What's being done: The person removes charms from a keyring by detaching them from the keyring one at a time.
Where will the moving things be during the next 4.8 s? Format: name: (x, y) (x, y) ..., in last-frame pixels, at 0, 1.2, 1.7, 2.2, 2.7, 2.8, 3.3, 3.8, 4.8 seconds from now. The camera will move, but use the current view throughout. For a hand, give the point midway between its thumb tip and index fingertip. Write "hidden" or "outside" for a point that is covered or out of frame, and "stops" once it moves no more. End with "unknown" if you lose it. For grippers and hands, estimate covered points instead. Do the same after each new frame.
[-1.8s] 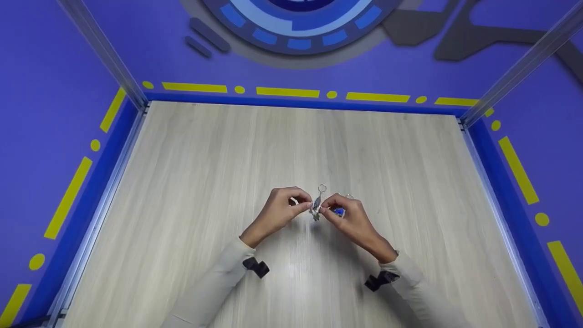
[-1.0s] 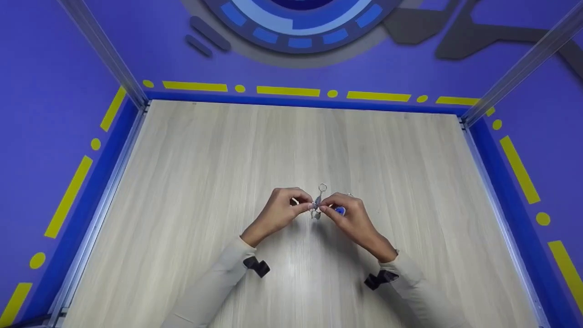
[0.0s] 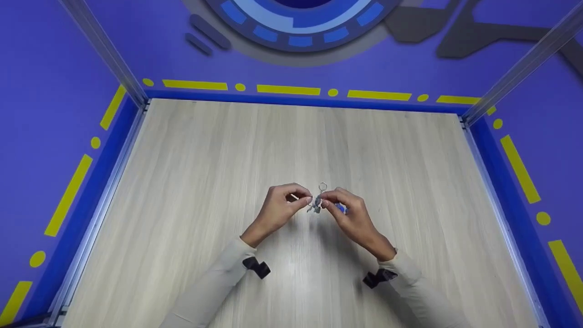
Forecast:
left hand: (315, 201) (317, 211) stops

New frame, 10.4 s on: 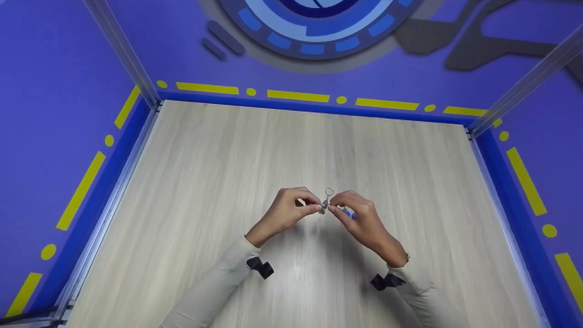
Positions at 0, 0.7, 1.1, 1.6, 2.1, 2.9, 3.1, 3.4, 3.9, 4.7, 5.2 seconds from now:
light blue and green charm: (323, 210) (323, 211) (321, 214) (324, 216) (326, 214) (327, 217) (329, 218) (326, 216) (326, 209) (328, 223) (325, 216)
left hand: (325, 210) (324, 209) (326, 212) (328, 213) (325, 212) (329, 217) (329, 215) (327, 212) (322, 213) (328, 222) (322, 219)
right hand: (332, 211) (337, 211) (333, 213) (333, 214) (338, 214) (336, 216) (338, 214) (338, 214) (345, 216) (338, 221) (341, 220)

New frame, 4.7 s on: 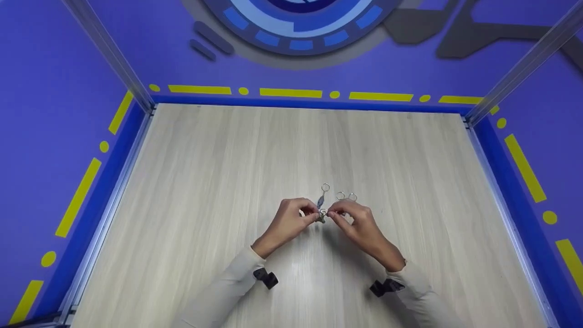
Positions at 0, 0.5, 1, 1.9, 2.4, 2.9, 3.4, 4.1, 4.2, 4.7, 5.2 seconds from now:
metal keyring with small keys: (321, 216) (317, 214) (312, 212) (313, 208) (301, 207) (289, 219) (288, 211) (297, 202) (297, 201) stops
light blue and green charm: (322, 219) (319, 213) (315, 210) (319, 209) (340, 214) (362, 231) (367, 223) (371, 221) stops
left hand: (323, 218) (317, 215) (313, 212) (313, 210) (302, 211) (289, 218) (288, 211) (296, 202) (297, 201) (299, 198) (299, 195)
right hand: (332, 216) (335, 216) (332, 223) (336, 218) (354, 219) (375, 226) (378, 214) (372, 203) (371, 202) (368, 200) (371, 197)

